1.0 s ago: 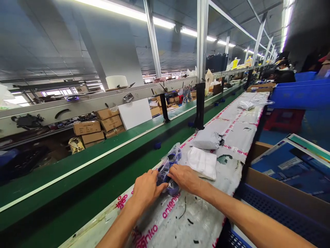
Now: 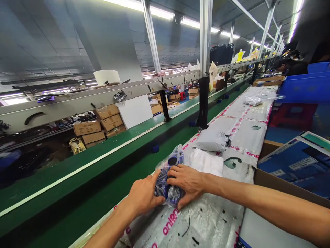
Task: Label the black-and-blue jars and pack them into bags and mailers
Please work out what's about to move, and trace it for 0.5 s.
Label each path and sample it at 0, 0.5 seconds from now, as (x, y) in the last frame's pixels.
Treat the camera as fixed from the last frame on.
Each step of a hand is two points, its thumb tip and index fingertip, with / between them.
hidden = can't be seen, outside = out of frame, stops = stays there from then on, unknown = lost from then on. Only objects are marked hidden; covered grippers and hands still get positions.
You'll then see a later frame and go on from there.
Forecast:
left hand: (161, 198)/(160, 171) (157, 201)/(159, 183)
right hand: (178, 210)/(168, 185) (176, 218)/(171, 194)

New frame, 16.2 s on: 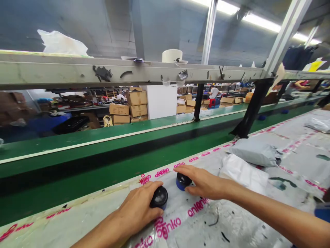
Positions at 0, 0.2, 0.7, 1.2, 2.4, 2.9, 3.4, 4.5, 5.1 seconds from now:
black-and-blue jar: (159, 198) (158, 198) (158, 200) (160, 193) hidden (146, 200) stops
black-and-blue jar: (183, 180) (183, 182) (185, 180) (182, 183) (180, 192) stops
yellow label sheet: hidden hidden hidden hidden (111, 247) (111, 220) (100, 224) outside outside
left hand: (160, 213)/(163, 184) (160, 214)/(162, 189) (161, 217)/(163, 189) (158, 203)/(161, 186) outside/(104, 230) outside/(84, 219) (90, 232)/(91, 208) (108, 227)/(113, 215) (112, 224)/(106, 241)
right hand: (189, 189)/(175, 170) (193, 188)/(174, 175) (189, 188)/(181, 173) (183, 193)/(176, 172) (123, 229)/(118, 207) (138, 186)/(136, 178) (102, 229)/(102, 213) (107, 236)/(113, 230) (121, 222)/(112, 227)

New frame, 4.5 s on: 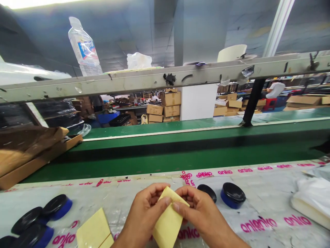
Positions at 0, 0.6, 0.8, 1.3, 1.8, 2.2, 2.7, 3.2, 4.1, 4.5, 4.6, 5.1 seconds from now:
yellow label sheet: (169, 219) (170, 224) (171, 224) (174, 227) (177, 227) (177, 227) (177, 225) (175, 226) (177, 228) (176, 228) (177, 228) (197, 230)
left hand: (174, 196)/(171, 190) (175, 196)/(168, 208) (177, 199)/(169, 211) (178, 203)/(173, 217) (179, 205)/(174, 219) (179, 204)/(173, 218) (181, 200)/(182, 209) (176, 196)/(172, 214) (176, 197)/(171, 216) (173, 197)/(170, 217) (174, 200)/(170, 220) (194, 207)/(192, 219)
right hand: (172, 203)/(172, 202) (181, 198)/(173, 198) (180, 199)/(172, 201) (182, 203)/(178, 207) (185, 204)/(181, 206) (187, 204)/(184, 209) (180, 198)/(179, 206) (180, 205)/(174, 206) (185, 204)/(182, 211) (187, 196)/(188, 204) (188, 195)/(190, 202) (212, 176)/(217, 186)

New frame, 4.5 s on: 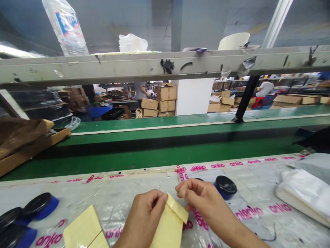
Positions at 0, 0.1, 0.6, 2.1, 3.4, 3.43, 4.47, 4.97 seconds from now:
black-and-blue jar: (199, 182) (199, 182) (199, 182) (195, 193) (195, 195) (195, 195) (189, 188) (173, 187)
yellow label sheet: (170, 223) (171, 223) (191, 223) (198, 228) (198, 229) (198, 229) hidden hidden
left hand: (167, 192)/(163, 212) (168, 195)/(164, 215) (188, 201)/(186, 213) (189, 216)/(190, 225) (189, 218)/(190, 226) (189, 218)/(190, 226) unknown
right hand: (181, 191)/(182, 198) (183, 190)/(185, 196) (207, 170)/(211, 180) (197, 190)/(201, 196) (201, 195)/(199, 197) (201, 195)/(199, 197) (190, 202)/(183, 177) (224, 194)/(218, 168)

